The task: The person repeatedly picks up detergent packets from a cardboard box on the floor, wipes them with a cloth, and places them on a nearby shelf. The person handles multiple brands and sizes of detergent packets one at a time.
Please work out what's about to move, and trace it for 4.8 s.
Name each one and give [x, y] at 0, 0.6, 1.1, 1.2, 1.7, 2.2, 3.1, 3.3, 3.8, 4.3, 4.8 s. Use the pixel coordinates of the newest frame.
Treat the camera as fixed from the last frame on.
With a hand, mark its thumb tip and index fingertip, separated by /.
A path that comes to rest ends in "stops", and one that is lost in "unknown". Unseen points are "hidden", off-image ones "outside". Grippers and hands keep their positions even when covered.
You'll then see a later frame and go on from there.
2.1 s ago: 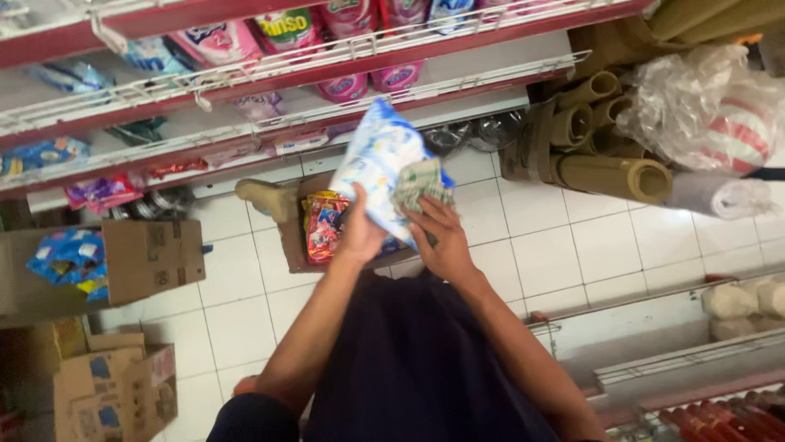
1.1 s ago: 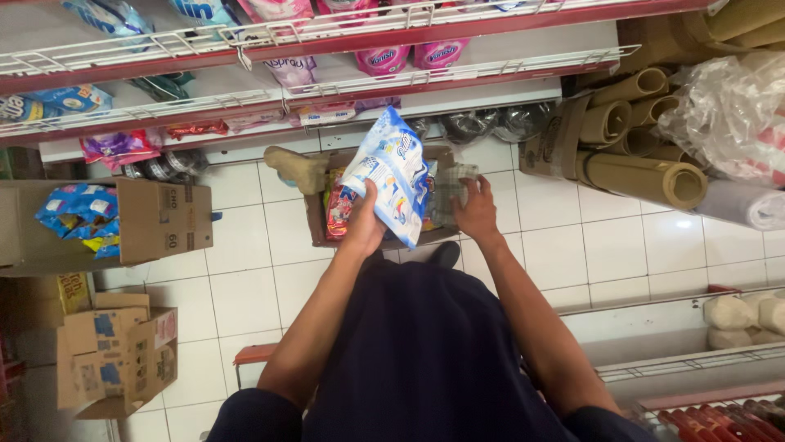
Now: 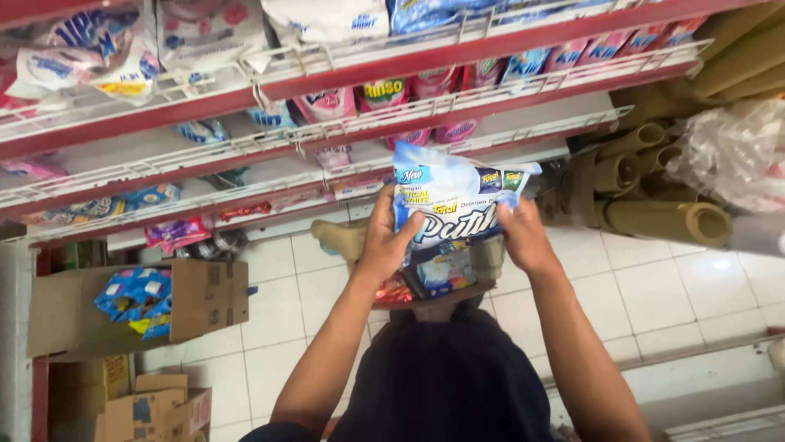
blue and white Total Putih detergent packet: [454, 203] [470, 84] [469, 38] [466, 24] outside outside outside outside outside hidden hidden
left hand: [422, 213]/[414, 189] [444, 66]/[421, 42] outside outside [446, 7]/outside outside [435, 5]/[430, 1] outside [450, 139]/[445, 129] [425, 287]/[415, 279] [428, 281]/[417, 266]
right hand: [499, 205]/[483, 198] [524, 131]/[535, 90] [516, 46]/[514, 19] [518, 22]/outside outside outside outside outside [473, 117]/[473, 107] [455, 282]/[457, 279] [437, 283]/[430, 265]

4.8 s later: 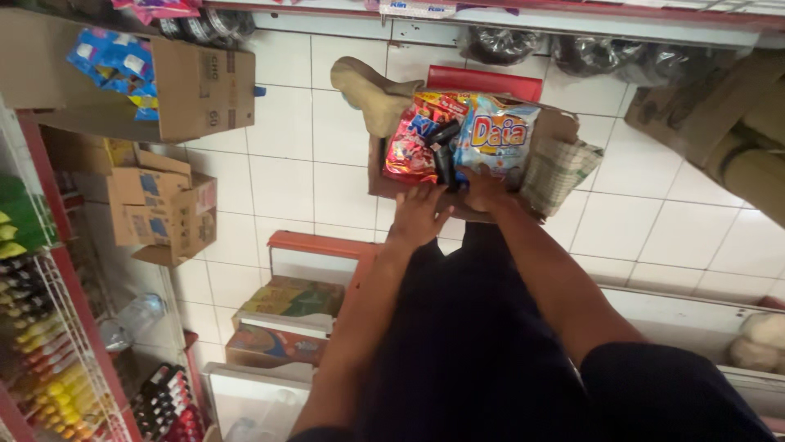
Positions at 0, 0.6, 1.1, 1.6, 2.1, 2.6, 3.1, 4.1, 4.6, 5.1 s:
green checked cloth: [559, 174] [559, 174] [559, 174] [559, 174] [540, 171] [469, 190] [377, 214] [460, 180] [366, 257] [292, 214]
light blue Daia Putih detergent packet: [494, 142] [494, 142] [498, 137] [468, 157] [491, 173] [499, 184] [327, 177] [355, 196] [300, 208] [259, 213]
left hand: [452, 208]/[444, 183] [453, 207]/[447, 191] [449, 209]/[442, 193] [464, 157]/[474, 154] [474, 178]/[472, 144] [454, 183]/[466, 157] [301, 194]/[333, 158] [317, 186]/[325, 153] [302, 239]/[336, 194] [260, 220]/[288, 190]
right hand: [461, 195]/[460, 166] [465, 184]/[459, 158] [473, 164]/[482, 159] [458, 201]/[465, 188] [544, 177]/[560, 168] [470, 214]/[466, 180] [373, 244]/[358, 213] [429, 209]/[433, 148] [379, 294]/[336, 272] [298, 249]/[264, 220]

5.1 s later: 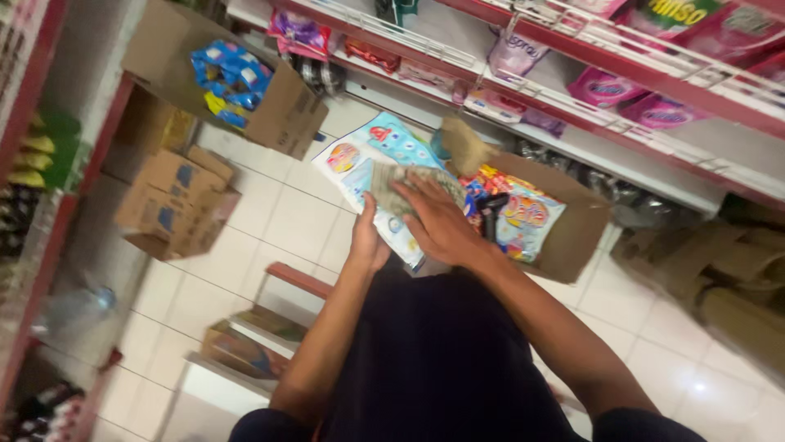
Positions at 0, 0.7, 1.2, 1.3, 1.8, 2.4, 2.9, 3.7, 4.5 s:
green checked cloth: [411, 190] [441, 191] [449, 180] [442, 171] hidden hidden hidden hidden hidden
light blue Daia Putih detergent packet: [383, 182] [383, 168] [387, 177] [386, 173] [333, 89] outside outside hidden hidden
left hand: [366, 194]/[390, 182] [367, 174]/[378, 171] [378, 174]/[390, 177] [376, 172]/[388, 174] [304, 132]/[302, 105] outside outside unknown
right hand: [406, 219]/[396, 184] [452, 202]/[463, 193] [451, 196]/[461, 176] [436, 179]/[446, 166] [361, 128]/[365, 93] outside outside unknown

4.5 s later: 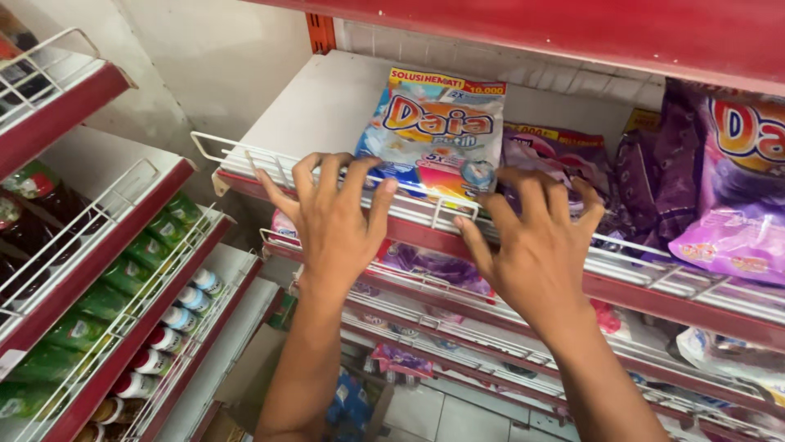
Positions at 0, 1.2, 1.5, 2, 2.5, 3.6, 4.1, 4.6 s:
light blue Daia Putih detergent packet: [433, 135] [467, 187] hidden hidden hidden hidden hidden hidden
left hand: [394, 183]/[376, 167] outside outside outside outside outside outside outside
right hand: [461, 222]/[484, 199] outside outside outside outside outside outside outside

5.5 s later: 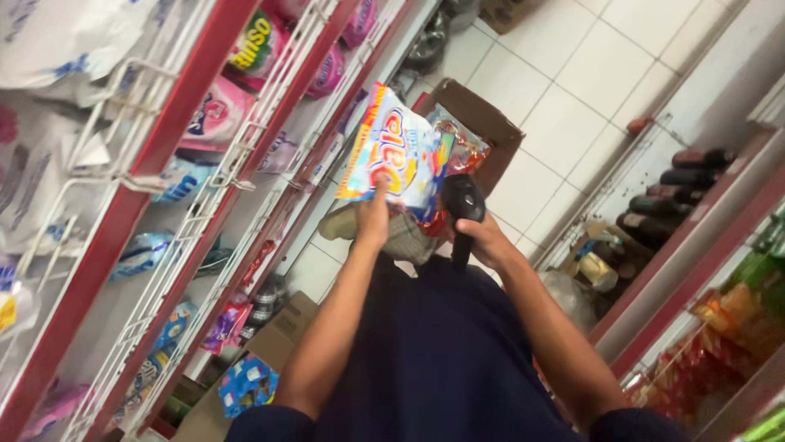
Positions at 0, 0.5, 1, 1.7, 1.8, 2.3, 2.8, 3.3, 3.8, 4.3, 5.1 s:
green checked cloth: [407, 242] [407, 242] [407, 242] [407, 242] [407, 242] [407, 242] [407, 242] [407, 242] [407, 242] [407, 242] [390, 181]
light blue Daia Putih detergent packet: [399, 156] [347, 171] [361, 164] [368, 155] [349, 142] [374, 163] [358, 149] [318, 153] [310, 178] [302, 218] [365, 169]
black handheld barcode scanner: [464, 211] [425, 209] [421, 243] [340, 317] [353, 312] [437, 191] [439, 203] [407, 237] [426, 194] [392, 185] hidden
left hand: [382, 177]/[390, 178] [301, 192]/[321, 172] [301, 164]/[328, 167] [377, 200]/[378, 173] [365, 203]/[361, 170] [345, 227]/[360, 187] [354, 209]/[342, 180] [331, 200]/[310, 175] [328, 219]/[308, 198] [318, 247]/[300, 234] [372, 220]/[367, 200]
right hand: [461, 225]/[444, 203] [465, 211]/[420, 173] [472, 223]/[426, 178] [379, 326]/[366, 230] [389, 322]/[373, 229] [432, 199]/[435, 169] [432, 201]/[436, 178] [420, 237]/[416, 235] [424, 196]/[432, 191] [401, 209]/[403, 187] [393, 198]/[406, 185]

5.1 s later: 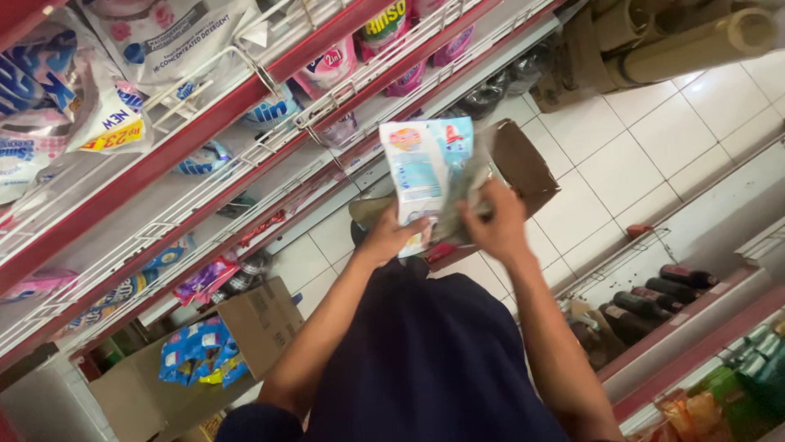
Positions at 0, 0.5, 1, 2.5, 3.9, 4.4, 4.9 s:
green checked cloth: [466, 190] [447, 147] [488, 187] [425, 188] outside outside outside
light blue Daia Putih detergent packet: [426, 182] [438, 187] [429, 182] [339, 188] outside outside outside
left hand: [427, 223]/[426, 206] [434, 227]/[432, 179] [420, 222]/[420, 186] [321, 218]/[345, 194] outside outside outside
right hand: [462, 206]/[477, 199] [452, 168]/[456, 142] [486, 175]/[475, 168] [442, 201]/[442, 184] outside outside outside

